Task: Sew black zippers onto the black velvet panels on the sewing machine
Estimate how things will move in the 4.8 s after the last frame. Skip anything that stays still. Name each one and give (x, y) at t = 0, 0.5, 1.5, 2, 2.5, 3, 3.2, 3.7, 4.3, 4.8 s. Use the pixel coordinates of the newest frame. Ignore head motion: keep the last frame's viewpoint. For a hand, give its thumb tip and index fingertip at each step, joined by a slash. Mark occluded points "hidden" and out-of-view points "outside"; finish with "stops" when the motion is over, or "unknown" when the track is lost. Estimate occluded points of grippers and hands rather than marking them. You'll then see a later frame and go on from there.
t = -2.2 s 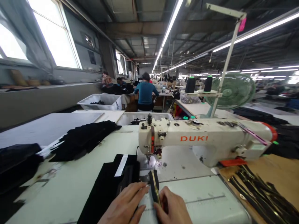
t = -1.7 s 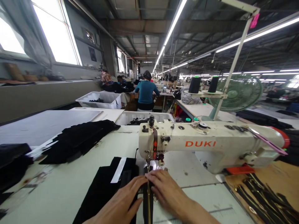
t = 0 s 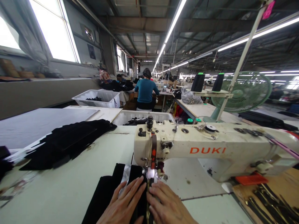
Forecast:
black zipper with gold teeth: (149, 202) (149, 200) (149, 195) (149, 208) outside (154, 217) outside outside (150, 212) (150, 193)
black velvet panel with white label: (117, 196) (116, 197) (119, 191) (111, 219) (104, 221) (119, 197) outside outside hidden hidden
left hand: (134, 210)/(147, 185) (132, 213)/(148, 185) (137, 200)/(148, 176) outside outside (128, 217)/(127, 209) outside outside unknown
right hand: (148, 204)/(145, 194) (153, 196)/(145, 183) (155, 185)/(146, 177) unknown

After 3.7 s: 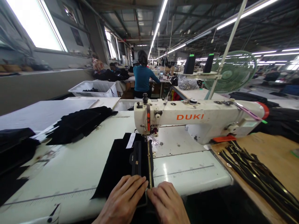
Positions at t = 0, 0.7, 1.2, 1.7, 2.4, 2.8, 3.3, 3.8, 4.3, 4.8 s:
black zipper with gold teeth: (150, 167) (149, 161) (149, 153) (148, 153) (150, 158) (149, 158) (148, 152) (147, 146) (147, 143) (148, 142)
black velvet panel with white label: (122, 168) hidden hidden (125, 149) (128, 150) (126, 150) (125, 146) (126, 138) (127, 135) (127, 134)
right hand: (155, 195)/(148, 191) (156, 164)/(145, 159) (153, 154)/(145, 151) (155, 144)/(149, 142) (153, 141)/(150, 140) (150, 134)/(149, 132) (155, 150)/(148, 146) (155, 150)/(147, 147) (155, 148)/(146, 145) (155, 148)/(146, 141)

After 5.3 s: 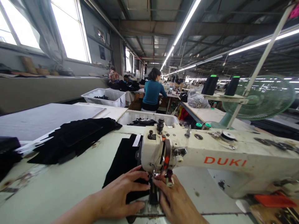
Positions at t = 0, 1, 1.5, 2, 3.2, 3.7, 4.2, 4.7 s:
black zipper with gold teeth: (154, 179) (157, 202) (160, 215) (158, 218) (155, 209) (154, 206) stops
black velvet panel with white label: (127, 163) (168, 194) (195, 215) (193, 221) (187, 208) (186, 206) stops
plain black velvet panel: (78, 136) (77, 133) (70, 169) (124, 216) (124, 204) (124, 199) stops
left hand: (141, 204)/(150, 186) (85, 145)/(81, 139) (96, 169)/(90, 180) outside (139, 221)/(155, 204) (144, 216)/(154, 199) unknown

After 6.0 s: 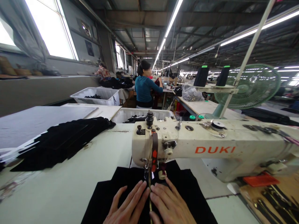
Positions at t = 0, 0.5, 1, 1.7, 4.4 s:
black zipper with gold teeth: (150, 199) (151, 198) (150, 194) outside (146, 220)
black velvet panel with white label: (181, 195) (181, 194) (179, 187) (187, 219) hidden
plain black velvet panel: (117, 198) (118, 197) (118, 191) outside outside
left hand: (136, 206)/(148, 192) (140, 210)/(152, 193) (143, 205)/(149, 181) outside/(153, 216) outside
right hand: (147, 208)/(150, 195) (147, 208)/(150, 196) (150, 194)/(147, 183) outside/(150, 207) unknown

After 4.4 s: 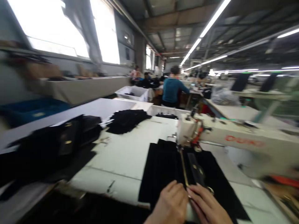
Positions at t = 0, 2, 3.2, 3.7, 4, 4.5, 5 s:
black zipper with gold teeth: (185, 171) (186, 170) (183, 154) stops
black velvet panel with white label: hidden (212, 180) (206, 164) (204, 159) (205, 161) (205, 158) (201, 154)
plain black velvet panel: (162, 171) hidden (164, 149) (162, 146) (162, 145) stops

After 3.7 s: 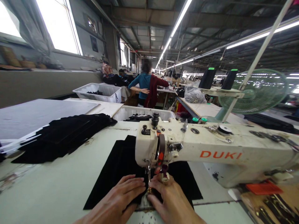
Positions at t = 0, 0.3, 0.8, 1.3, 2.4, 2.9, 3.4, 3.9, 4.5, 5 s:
black zipper with gold teeth: (149, 173) (149, 171) (150, 174) (149, 174) (150, 176) (148, 175) (148, 167) stops
black velvet panel with white label: (177, 177) (178, 180) (177, 182) (174, 170) (178, 182) (179, 179) (177, 172) stops
plain black velvet panel: (119, 171) (118, 171) (117, 171) (118, 169) (120, 170) (118, 170) (121, 161) stops
left hand: (134, 200)/(147, 188) (137, 193)/(147, 187) (145, 183)/(146, 186) (145, 186)/(147, 187) (129, 198)/(148, 190) (134, 198)/(150, 193) (135, 189)/(150, 182) (133, 189)/(149, 184) (135, 192)/(149, 182) (134, 188)/(149, 182)
right hand: (152, 194)/(147, 187) (154, 193)/(145, 186) (151, 220)/(151, 221) (154, 186)/(153, 177) (149, 191)/(147, 191) (152, 191)/(148, 188) (154, 179)/(151, 170) (156, 171)/(152, 168) (159, 177)/(157, 168) (154, 182)/(148, 177)

